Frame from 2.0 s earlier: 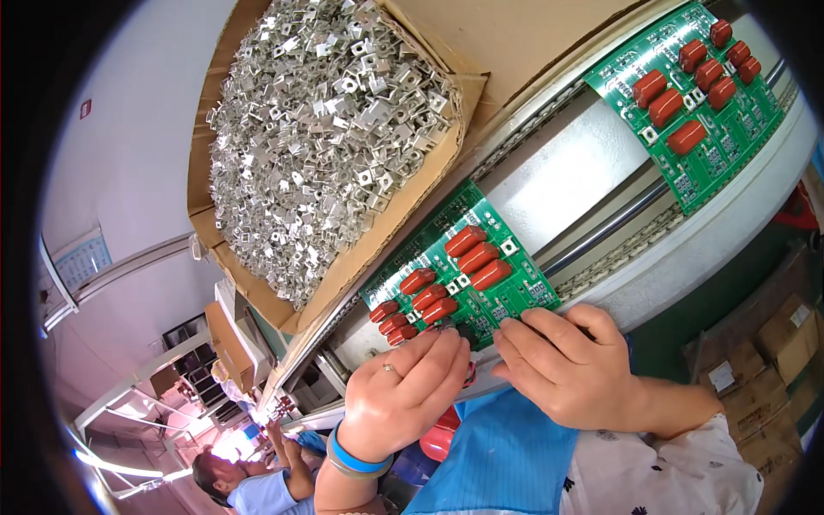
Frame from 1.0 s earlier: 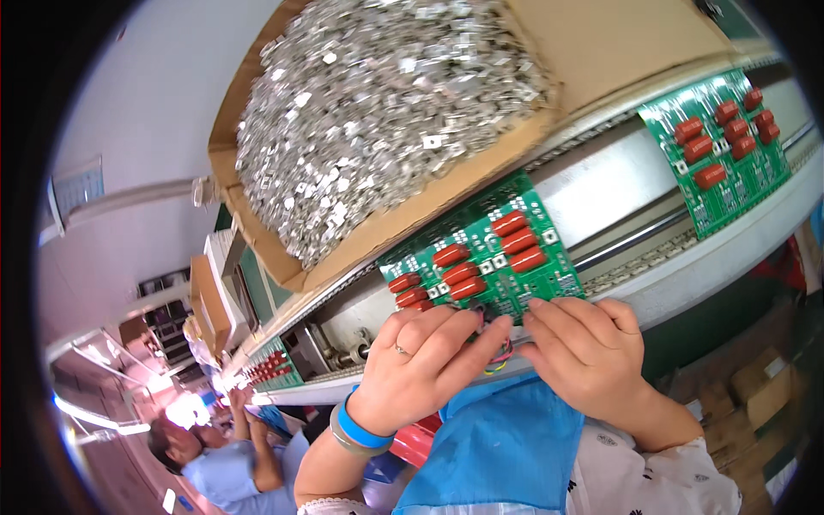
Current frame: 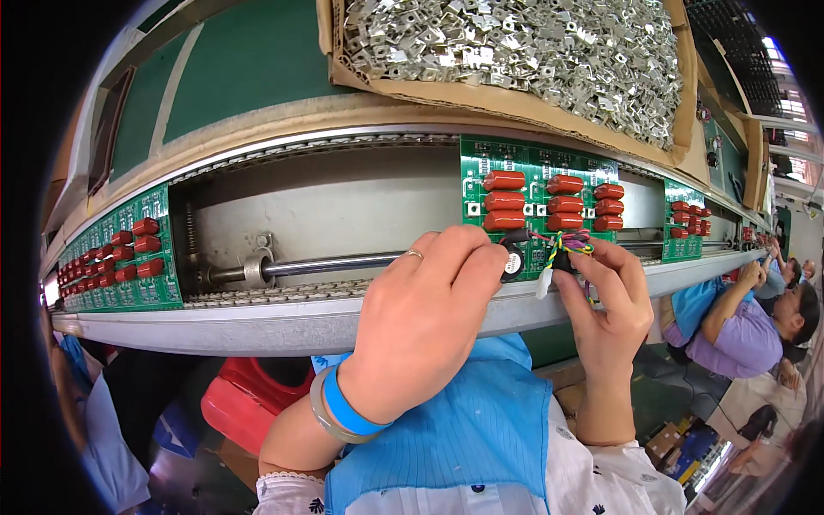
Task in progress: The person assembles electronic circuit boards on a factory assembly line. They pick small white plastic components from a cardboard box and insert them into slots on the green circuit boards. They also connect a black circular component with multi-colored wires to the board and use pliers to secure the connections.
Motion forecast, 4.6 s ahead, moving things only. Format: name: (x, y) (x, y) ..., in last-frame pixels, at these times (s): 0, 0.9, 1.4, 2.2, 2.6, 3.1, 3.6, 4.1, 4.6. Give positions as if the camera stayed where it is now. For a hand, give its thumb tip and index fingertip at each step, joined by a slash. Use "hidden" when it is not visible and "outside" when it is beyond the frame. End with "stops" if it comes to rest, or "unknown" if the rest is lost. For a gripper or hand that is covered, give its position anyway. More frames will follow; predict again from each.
green circuit board with wired black components: (546, 210) (540, 214) (540, 217) (528, 210) (530, 213) (530, 213) (548, 214) (555, 206) (549, 208)
black round component with multicolored wires: (564, 259) (561, 259) (561, 259) (580, 261) stops
left hand: (484, 287)/(494, 261) (471, 279)/(460, 255) (466, 276)/(466, 255) (437, 270)/(433, 252) (424, 270)/(416, 255) (441, 274)/(434, 253) (473, 275)/(470, 256) stops
right hand: (560, 273)/(576, 253) (555, 274)/(573, 254) (555, 273)/(573, 255) (609, 273)/(639, 238) (660, 244)/(665, 235) (594, 313)/(634, 250) (565, 279)/(589, 240) (569, 272)/(596, 246) (564, 273)/(593, 249)

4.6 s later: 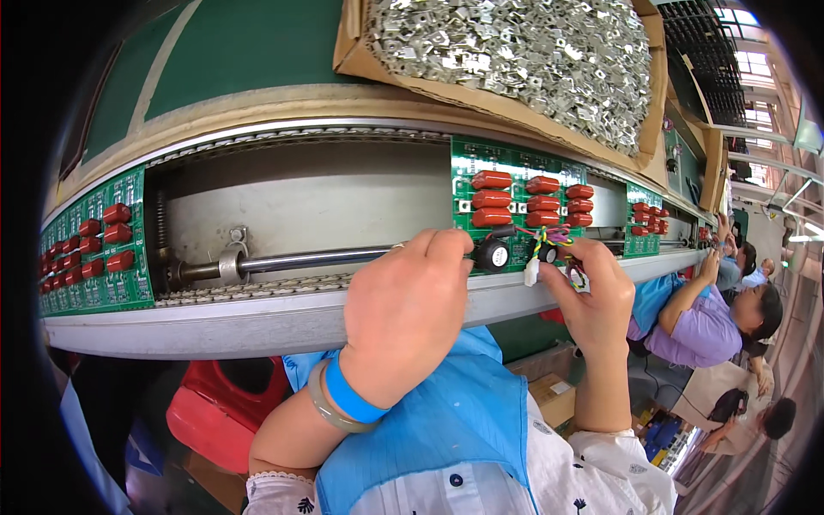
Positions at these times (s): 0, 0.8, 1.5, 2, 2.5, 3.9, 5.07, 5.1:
left hand: (460, 266)/(459, 249) (451, 263)/(451, 243) (504, 265)/(534, 222) (520, 236)/(536, 215) (522, 244)/(536, 225) (410, 236)/(393, 235) (437, 247)/(421, 256) (437, 247)/(421, 256)
right hand: (537, 267)/(565, 244) (534, 262)/(552, 244) (534, 263)/(551, 246) (530, 265)/(546, 244) (531, 266)/(546, 249) (529, 272)/(547, 251) stops

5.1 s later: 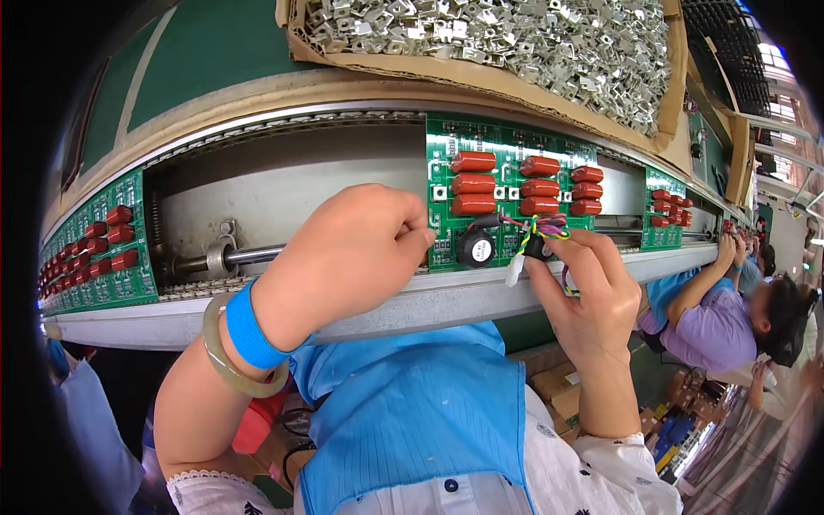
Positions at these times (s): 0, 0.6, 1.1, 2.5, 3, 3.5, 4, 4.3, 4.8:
green circuit board with wired black components: (521, 196) (521, 196) (520, 196) (520, 191) (514, 191) (492, 189) (519, 191) stops
black round component with multicolored wires: (538, 246) (538, 247) (534, 246) (562, 243) stops
left hand: (422, 236)/(406, 245) (422, 238)/(405, 248) (419, 239)/(405, 247) (453, 294)/(488, 264) (463, 292)/(488, 260) (476, 287)/(500, 263) (393, 260)/(393, 241) (404, 261)/(400, 247) (440, 255)/(433, 239)
right hand: (534, 259)/(554, 241) (533, 263)/(552, 245) (534, 262)/(555, 239) (530, 299)/(537, 271) (534, 302)/(540, 277) (530, 290)/(545, 264) (592, 278)/(601, 269) (691, 239)/(690, 233) (705, 230)/(709, 230)

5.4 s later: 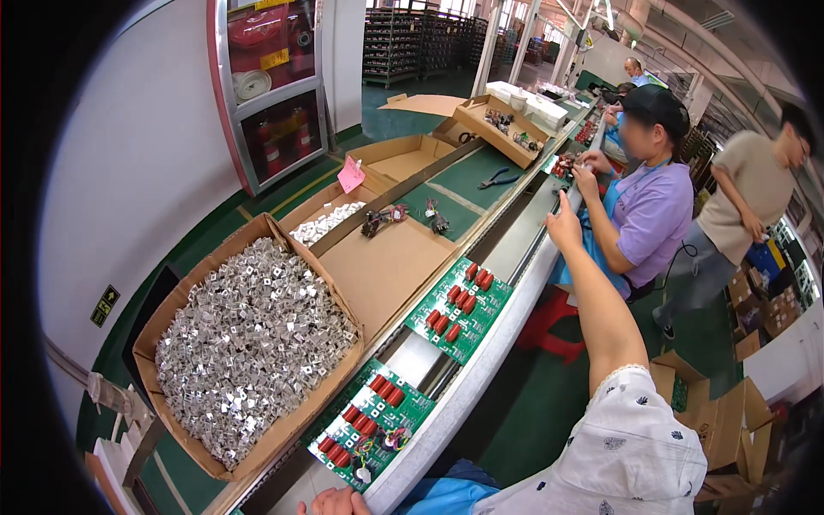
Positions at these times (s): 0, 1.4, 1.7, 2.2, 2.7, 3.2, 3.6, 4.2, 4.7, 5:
dark metal tweezers: hidden (443, 195) (453, 193) (431, 248) (395, 339) (350, 463) (360, 461) hidden hidden hidden
left hand: (357, 494)/(351, 491) (358, 496)/(353, 491) (349, 509)/(346, 502) (393, 512)/(387, 497) (348, 506)/(336, 485) (376, 491)/(367, 474) (375, 481)/(372, 485) (375, 475)/(371, 472) stops
right hand: (549, 215)/(563, 190) (527, 226)/(531, 228) (470, 204)/(470, 199) (449, 378)/(449, 364) (422, 437)/(420, 404) (409, 442)/(396, 427) (408, 441)/(396, 428) (408, 444)/(394, 432) stops

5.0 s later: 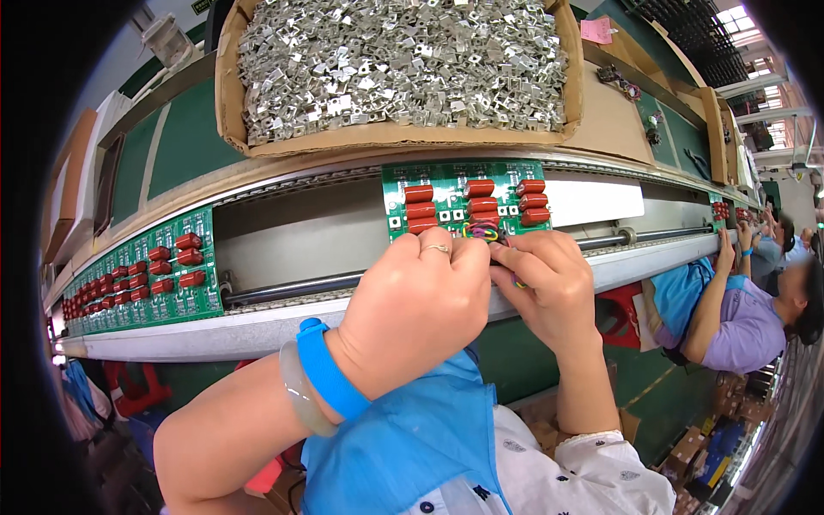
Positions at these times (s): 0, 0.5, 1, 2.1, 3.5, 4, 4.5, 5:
green circuit board with wired black components: (469, 219) (469, 219) (471, 221) (681, 208) stops
black round component with multicolored wires: (494, 255) (490, 254) (490, 253) (711, 235) hidden hidden hidden hidden
green circuit board with red capacitors: (180, 265) (180, 265) (180, 265) (180, 265) (197, 263) (344, 235) (365, 231) (365, 231)
dark metal tweezers: hidden (451, 241) (387, 236) (650, 249) hidden hidden hidden hidden
left hand: (445, 283)/(440, 282) (408, 267)/(414, 241) (388, 264)/(388, 229) (640, 259)/(641, 242) (181, 323)/(170, 312) (331, 345)/(302, 307) (304, 104)/(318, 101) (313, 100)/(316, 97)
right hand: (491, 273)/(497, 251) (494, 271)/(497, 250) (499, 284)/(514, 227) (633, 323)/(641, 305) (542, 96)/(548, 61) (344, 109)/(343, 93) (346, 155)/(346, 136) (349, 237)/(322, 209)

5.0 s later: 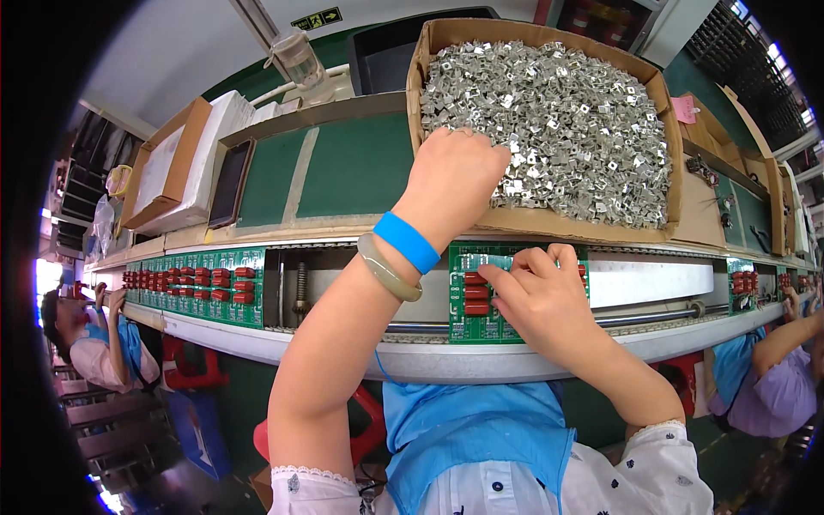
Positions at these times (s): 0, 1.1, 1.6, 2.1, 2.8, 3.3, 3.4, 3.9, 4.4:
small square metal terminal: hidden (471, 245) (458, 289) (454, 290) hidden hidden hidden hidden hidden
small square metal terminal: hidden hidden (545, 178) (560, 185) (555, 261) (547, 290) stops
small square metal terminal: hidden hidden hidden hidden (522, 253) (504, 274) (505, 279) hidden hidden
left hand: (483, 173)/(486, 171) (456, 255)/(470, 236) (450, 294)/(460, 280) (448, 297)/(455, 280) (510, 255)/(516, 245) (496, 285)/(504, 260) (497, 289)/(507, 266) (494, 296)/(497, 288) (493, 297)/(497, 287)
right hand: (506, 296)/(490, 270) (523, 190)/(522, 185) (551, 187)/(546, 168) (562, 196)/(559, 175) (559, 273)/(553, 249) (551, 296)/(540, 267) (550, 294)/(538, 264) (561, 293)/(566, 259) (596, 234)/(595, 216)

